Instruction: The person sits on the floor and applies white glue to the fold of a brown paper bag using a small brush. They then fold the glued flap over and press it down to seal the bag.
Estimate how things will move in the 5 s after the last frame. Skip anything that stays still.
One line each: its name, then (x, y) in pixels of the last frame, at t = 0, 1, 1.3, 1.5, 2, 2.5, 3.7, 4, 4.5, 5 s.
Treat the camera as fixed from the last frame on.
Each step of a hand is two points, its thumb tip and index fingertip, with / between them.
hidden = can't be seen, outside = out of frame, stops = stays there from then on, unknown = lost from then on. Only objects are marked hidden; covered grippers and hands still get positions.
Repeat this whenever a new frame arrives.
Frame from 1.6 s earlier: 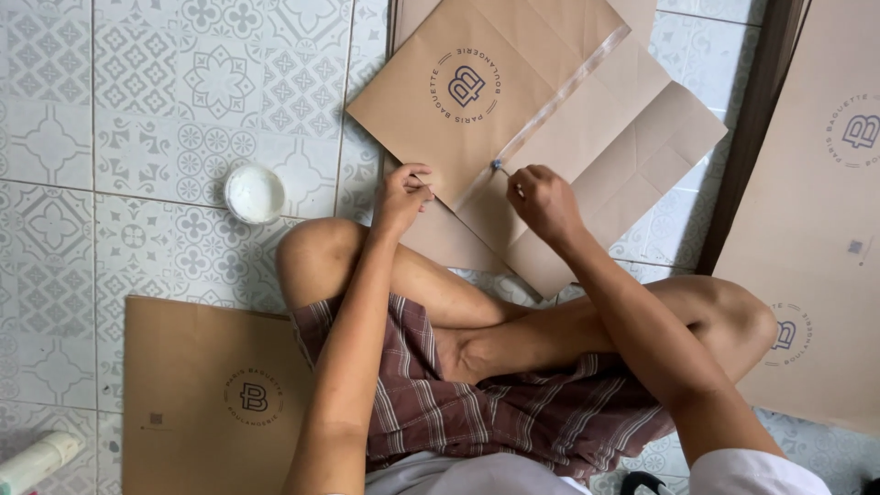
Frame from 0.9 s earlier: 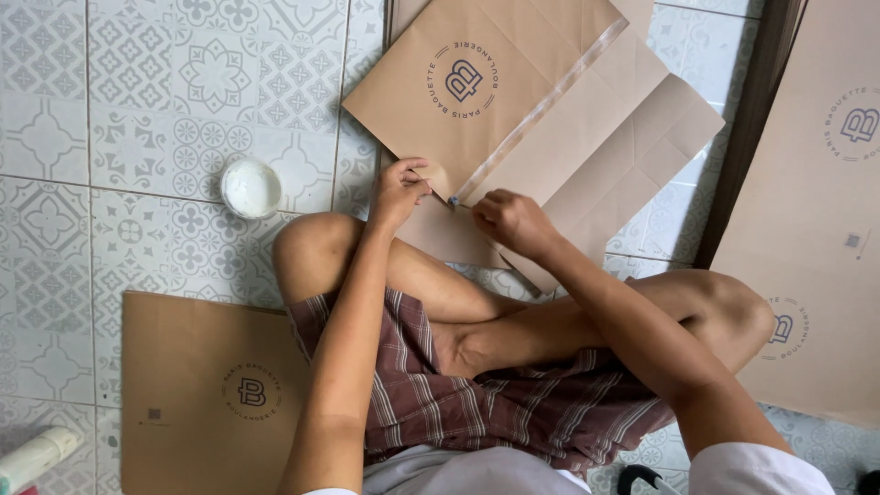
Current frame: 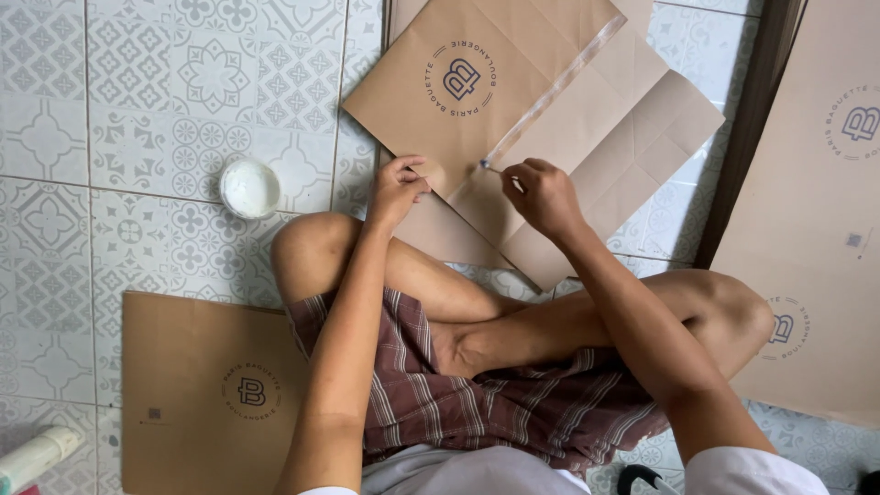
small blue-tipped glue brush: (499, 170) (464, 209) (494, 175) (519, 154) (526, 146) (550, 123) (477, 191) (455, 210) (454, 215) (503, 167)
right hand: (507, 179)/(508, 179) (475, 218)/(475, 216) (504, 186)/(503, 183) (529, 163)/(528, 165) (538, 156)/(537, 157) (564, 130)/(563, 135) (492, 202)/(492, 208) (474, 213)/(472, 217) (472, 219)/(471, 223) (517, 175)/(517, 179)

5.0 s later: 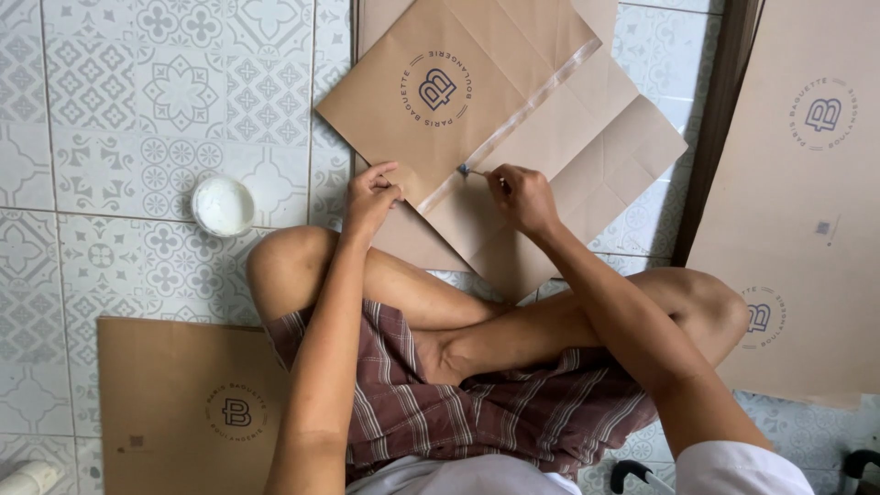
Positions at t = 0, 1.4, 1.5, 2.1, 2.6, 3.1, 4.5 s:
brown paper bag with logo: (500, 125) (488, 128) (487, 126) (482, 145) (481, 145) (479, 136) (486, 141)
small blue-tipped glue brush: (478, 173) (542, 112) (552, 105) (586, 121) (534, 145) (567, 102) (253, 197)
left hand: (399, 190)/(396, 165) (382, 176)/(348, 157) (380, 172)/(349, 155) (369, 166)/(343, 139) (364, 171)/(341, 146) (361, 156)/(333, 143) (398, 171)/(368, 148)
right hand: (493, 181)/(493, 185) (554, 116)/(556, 121) (565, 110)/(564, 115) (597, 126)/(595, 133) (544, 150)/(546, 154) (581, 110)/(580, 115) (576, 189)/(585, 175)

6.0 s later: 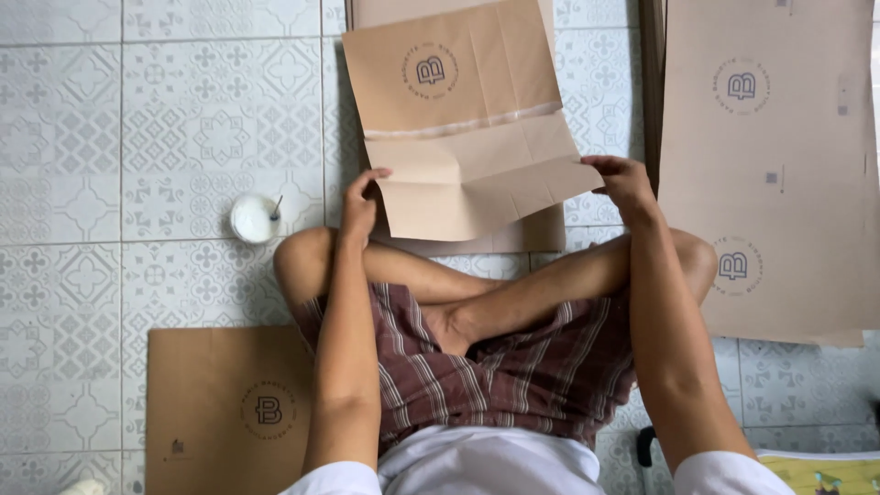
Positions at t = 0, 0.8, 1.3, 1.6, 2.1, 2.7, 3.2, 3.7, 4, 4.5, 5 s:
left hand: (381, 195)/(388, 167) (384, 186)/(363, 167) (379, 173)/(361, 147) (382, 159)/(362, 145) (372, 157)/(363, 147) (371, 155)/(365, 148) (372, 153)/(364, 144) (371, 153)/(364, 147) stops
right hand: (585, 172)/(585, 158) (558, 152)/(575, 159) (551, 148)/(577, 126) (551, 137)/(569, 129) (555, 137)/(567, 131) (556, 136)/(566, 133) (554, 132)/(561, 135) (562, 133)/(564, 139) (562, 134)/(565, 140) (504, 158)/(510, 132) (491, 172)/(487, 141)

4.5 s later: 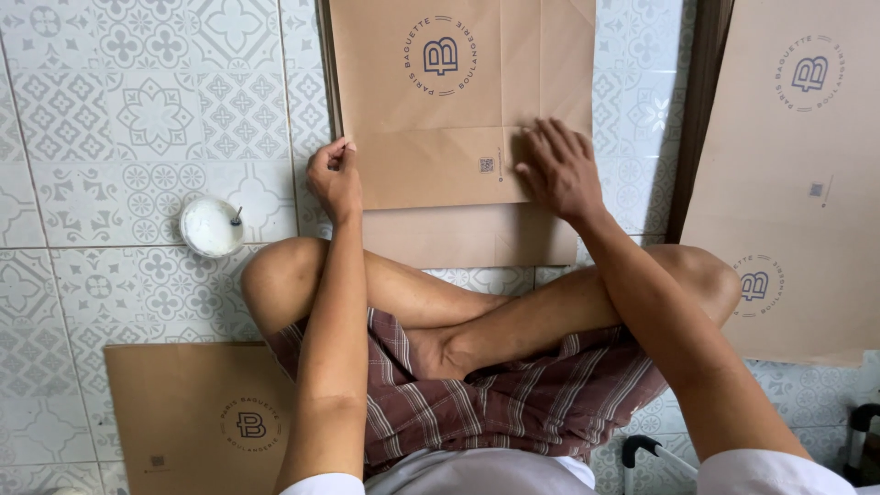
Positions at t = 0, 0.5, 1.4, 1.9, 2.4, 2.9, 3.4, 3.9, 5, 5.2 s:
left hand: (351, 145)/(344, 139) (353, 146)/(344, 141) (485, 186)/(484, 149) (402, 169)/(397, 130) (384, 164)/(385, 125) (415, 188)/(415, 138) (401, 206)/(413, 141) (404, 209)/(411, 142) (519, 151)/(525, 121) (518, 150)/(525, 123)
right hand: (516, 165)/(526, 131) (498, 181)/(496, 141) (484, 196)/(489, 143) (484, 194)/(489, 142) (482, 191)/(489, 141) (481, 188)/(490, 140) (412, 188)/(419, 146) (478, 175)/(486, 130) (581, 123)/(589, 124) (581, 123)/(586, 127)

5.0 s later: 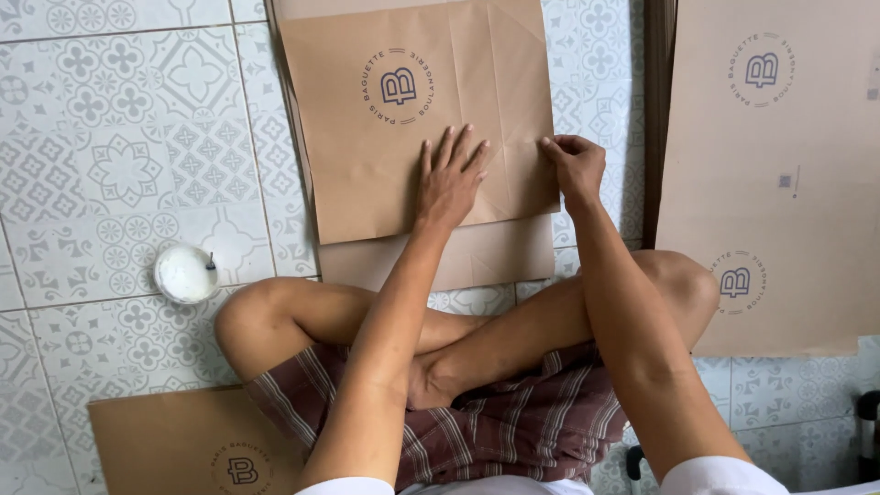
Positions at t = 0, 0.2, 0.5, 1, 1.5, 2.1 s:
left hand: (484, 173)/(487, 144) (483, 172)/(488, 145) (483, 173)/(494, 147) (481, 177)/(502, 157) (485, 175)/(490, 150) (483, 170)/(487, 136)
right hand: (543, 140)/(552, 140) (543, 140)/(549, 143) (547, 137)/(551, 142) (546, 137)/(550, 145) (550, 135)/(553, 144) (474, 211)/(497, 154)

